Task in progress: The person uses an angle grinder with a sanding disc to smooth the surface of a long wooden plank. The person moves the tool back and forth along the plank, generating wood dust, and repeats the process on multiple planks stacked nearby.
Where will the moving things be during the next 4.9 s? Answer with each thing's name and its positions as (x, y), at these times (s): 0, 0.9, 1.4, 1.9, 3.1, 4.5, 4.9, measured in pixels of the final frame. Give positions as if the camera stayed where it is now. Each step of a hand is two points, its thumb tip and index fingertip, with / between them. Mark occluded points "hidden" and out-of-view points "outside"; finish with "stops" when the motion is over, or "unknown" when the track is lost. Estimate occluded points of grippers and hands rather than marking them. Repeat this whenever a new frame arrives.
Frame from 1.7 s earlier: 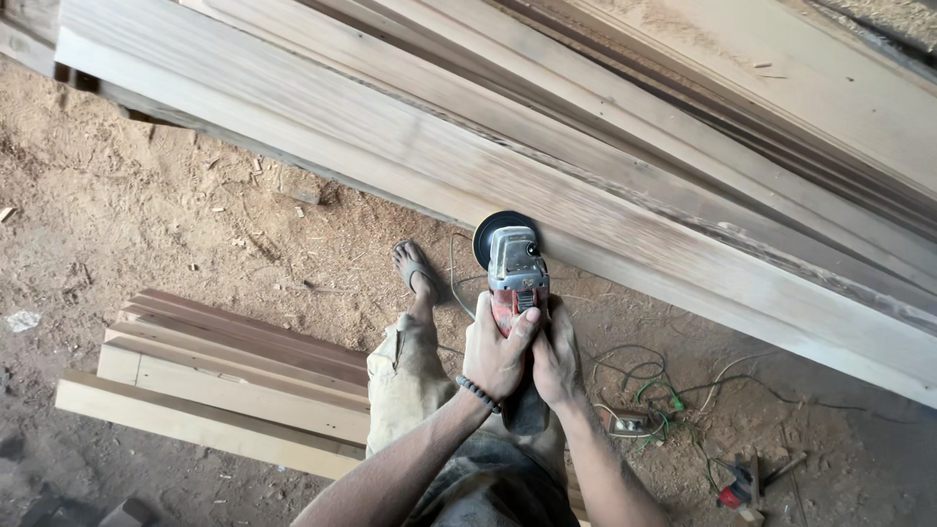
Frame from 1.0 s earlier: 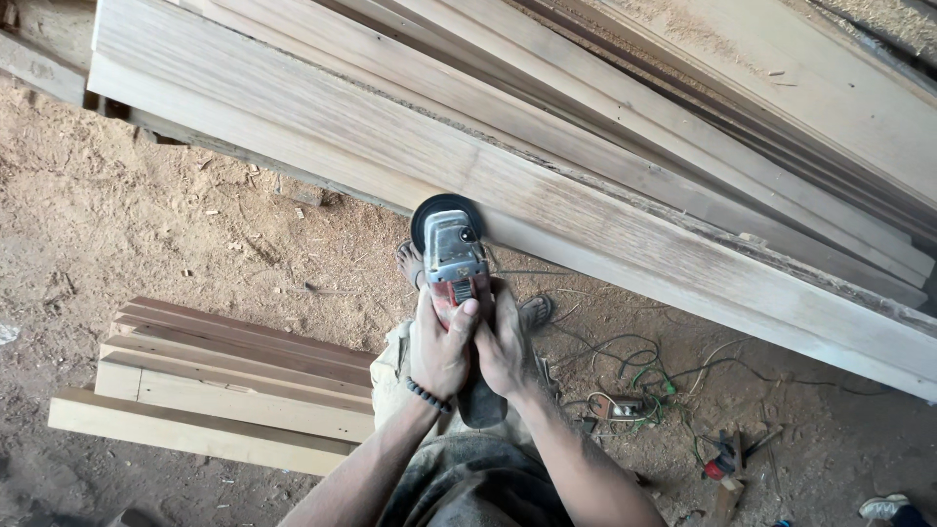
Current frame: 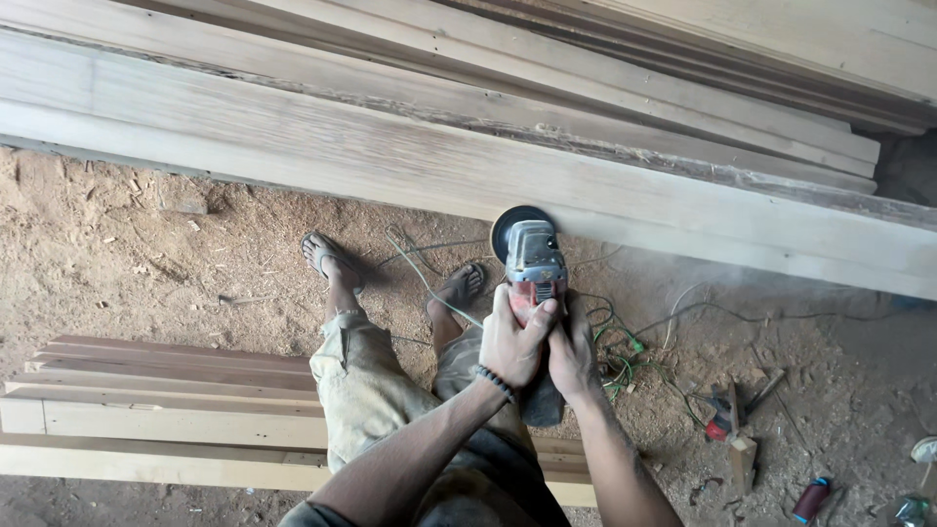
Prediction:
red and grey angle grinder with sanding disc: (536, 287) (440, 265) (602, 295) (728, 311) (472, 267) (744, 313) (791, 313)
left hand: (553, 309)/(526, 310) (451, 281)/(435, 293) (627, 317)/(591, 318) (766, 340)/(710, 330) (489, 281)/(471, 290) (781, 337)/(729, 335) (844, 345)/(777, 336)
right hand: (557, 307)/(551, 304) (460, 293)/(459, 274) (619, 319)/(609, 308) (745, 333)/(726, 329) (495, 289)/(492, 273) (758, 330)/(742, 316) (800, 337)/(785, 321)

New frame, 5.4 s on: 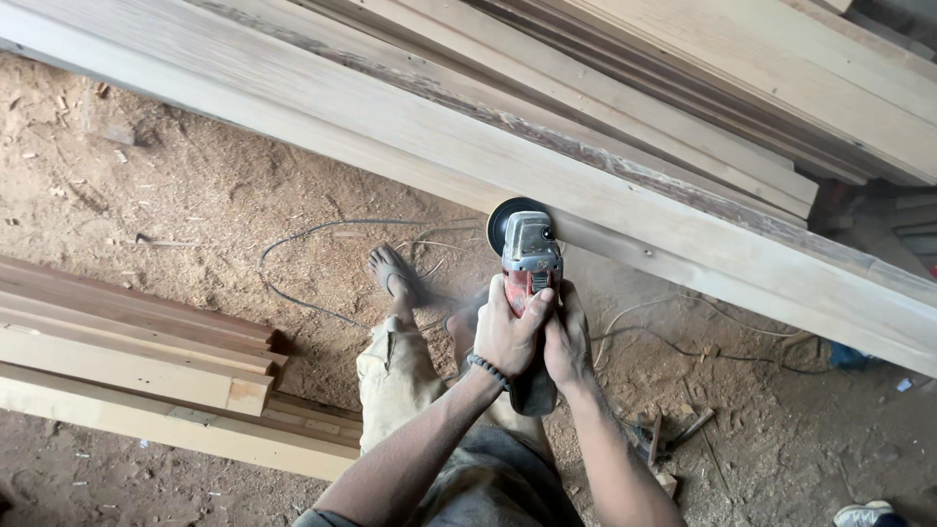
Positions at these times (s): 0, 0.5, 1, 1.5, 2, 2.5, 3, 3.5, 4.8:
red and grey angle grinder with sanding disc: (531, 277) (378, 224) (434, 249) (585, 300) (680, 337) (632, 314) (511, 274) (651, 326) (756, 360)
left hand: (549, 298)/(520, 300) (385, 239)/(374, 256) (447, 269)/(428, 278) (605, 322)/(571, 322) (710, 368)/(663, 357) (659, 340)/(618, 336) (529, 293)/(506, 299) (675, 352)/(635, 348) (792, 388)/(738, 379)
right hand: (547, 295)/(540, 293) (394, 245)/(398, 240) (449, 269)/(453, 263) (601, 318)/(593, 309) (694, 359)/(680, 353) (647, 339)/(634, 329) (529, 301)/(528, 287) (669, 348)/(655, 339) (772, 382)/(751, 374)

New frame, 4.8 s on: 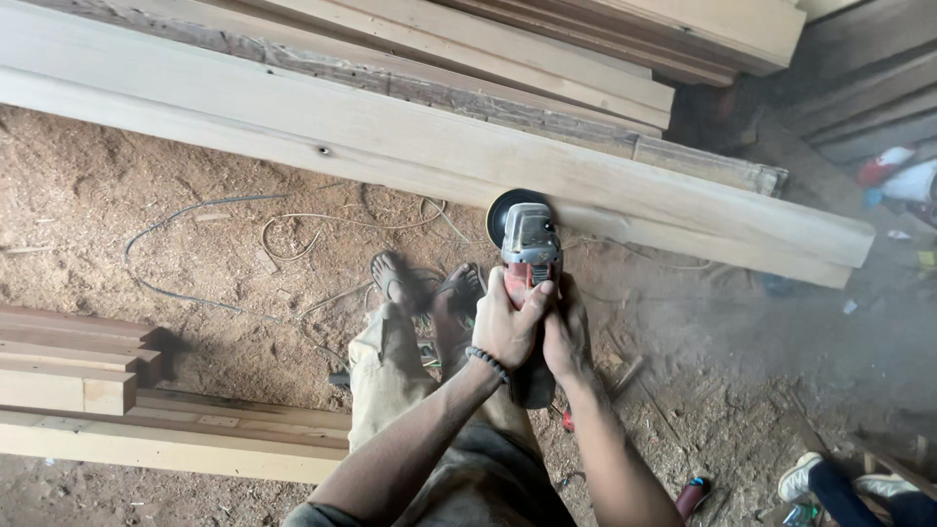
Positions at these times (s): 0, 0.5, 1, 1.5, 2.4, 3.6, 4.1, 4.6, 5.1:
red and grey angle grinder with sanding disc: (530, 269) (360, 230) (437, 251) (536, 272) (684, 297) (540, 268) (653, 293) (707, 300) (781, 318)
left hand: (550, 292)/(518, 294) (371, 244)/(362, 260) (448, 269)/(431, 279) (553, 293)/(525, 298) (716, 327)/(663, 320) (558, 289)/(532, 298) (682, 316)/(641, 317) (738, 326)/(690, 325) (823, 351)/(759, 338)
right hand: (549, 292)/(542, 288) (376, 246)/(383, 243) (450, 268)/(456, 263) (550, 294)/(545, 288) (693, 325)/(681, 314) (561, 292)/(556, 284) (671, 316)/(659, 307) (721, 330)/(708, 317) (785, 346)/(772, 333)

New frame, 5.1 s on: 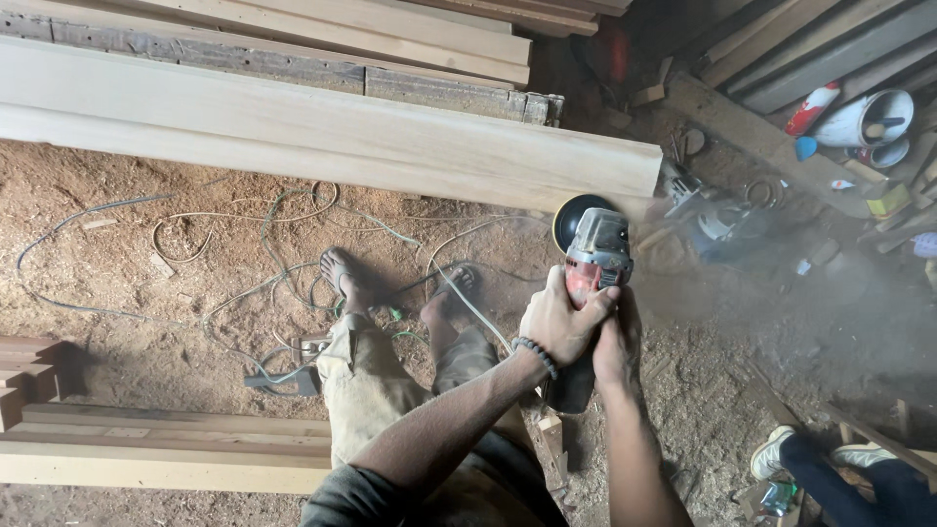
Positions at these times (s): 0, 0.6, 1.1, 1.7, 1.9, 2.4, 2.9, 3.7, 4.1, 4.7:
red and grey angle grinder with sanding disc: (596, 271) (447, 249) (401, 250) (530, 265) (549, 265) (565, 269) (404, 245) (510, 261) (558, 269) (511, 264)
left hand: (617, 301)/(574, 296) (460, 269)/(442, 280) (414, 267)/(400, 283) (550, 286)/(521, 289) (568, 287)/(538, 290) (586, 293)/(552, 294) (416, 266)/(405, 275) (530, 280)/(500, 289) (580, 290)/(545, 294) (530, 284)/(503, 288)
right hand: (607, 303)/(604, 290) (458, 267)/(461, 270) (421, 264)/(424, 262) (550, 289)/(547, 280) (571, 297)/(567, 278) (579, 294)/(574, 282) (422, 268)/(425, 263) (532, 282)/(526, 278) (577, 295)/(573, 289) (530, 283)/(525, 281)

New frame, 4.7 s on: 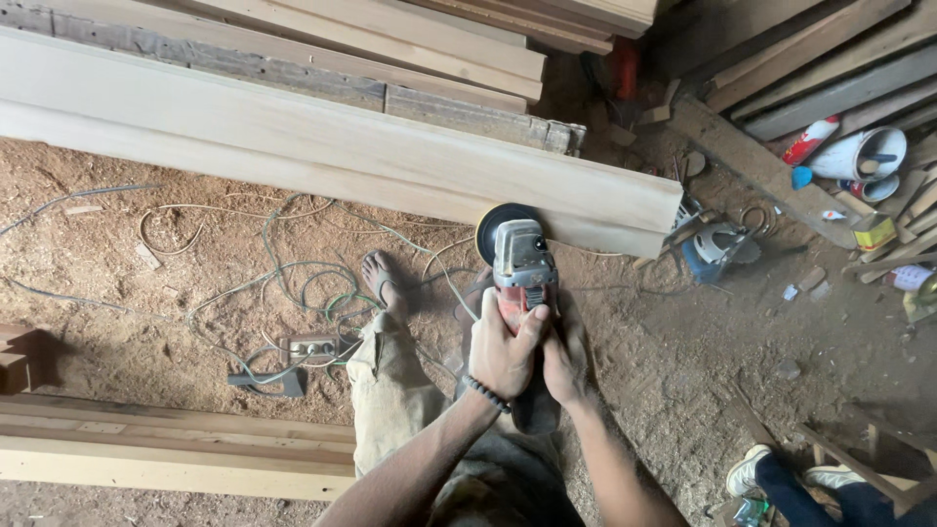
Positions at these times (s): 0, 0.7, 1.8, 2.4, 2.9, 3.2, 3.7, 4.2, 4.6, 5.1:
red and grey angle grinder with sanding disc: (524, 288) (527, 292) (555, 284) (362, 255) (496, 277) (574, 295) (655, 315) (596, 300) (624, 309) (652, 311)
left hand: (545, 313)/(515, 312) (547, 316)/(517, 319) (577, 311)/(541, 312) (373, 278)/(365, 288) (514, 300)/(487, 304) (602, 320)/(565, 320) (685, 344)/(635, 337) (623, 325)/(585, 323) (658, 333)/(613, 327) (683, 341)/(635, 335)
right hand: (542, 309)/(535, 305) (550, 321)/(542, 304) (568, 303)/(567, 297) (378, 281)/(387, 268) (516, 304)/(513, 295) (597, 318)/(590, 307) (671, 342)/(661, 334) (619, 328)/(608, 316) (643, 338)/(630, 327) (670, 341)/(658, 330)

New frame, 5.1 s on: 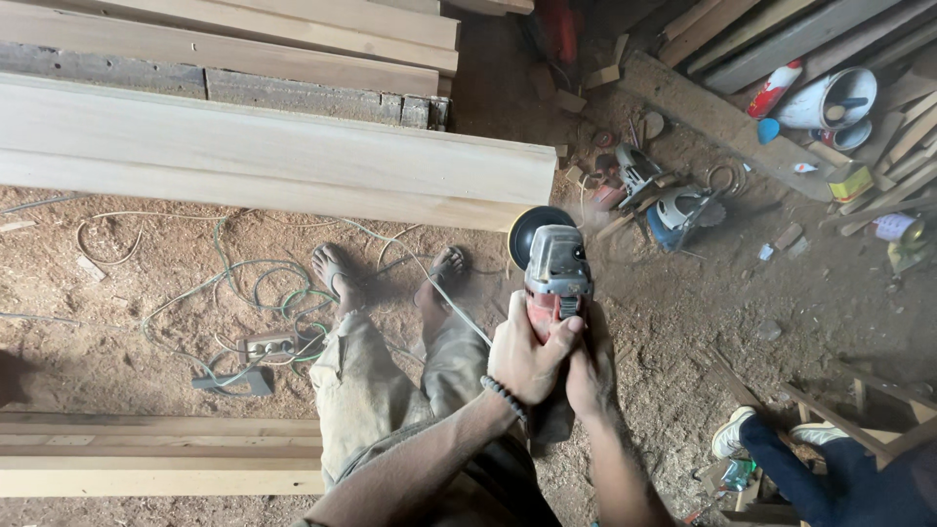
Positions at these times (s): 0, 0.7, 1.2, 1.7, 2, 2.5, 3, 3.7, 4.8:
red and grey angle grinder with sanding disc: (558, 296) (385, 273) (189, 252) (271, 265) (390, 274) (507, 283) (564, 289) (335, 268) (572, 288)
left hand: (579, 328)/(540, 323) (397, 295)/(382, 303) (191, 271)/(202, 280) (283, 289)/(284, 297) (401, 298)/(388, 304) (524, 309)/(494, 309) (585, 321)/(546, 315) (345, 290)/(339, 298) (589, 323)/(550, 315)
right hand: (579, 327)/(572, 314) (406, 294)/(411, 289) (203, 278)/(227, 266) (274, 288)/(297, 273) (413, 304)/(420, 289) (528, 304)/(525, 298) (577, 312)/(573, 296) (351, 300)/(365, 280) (582, 310)/(576, 293)

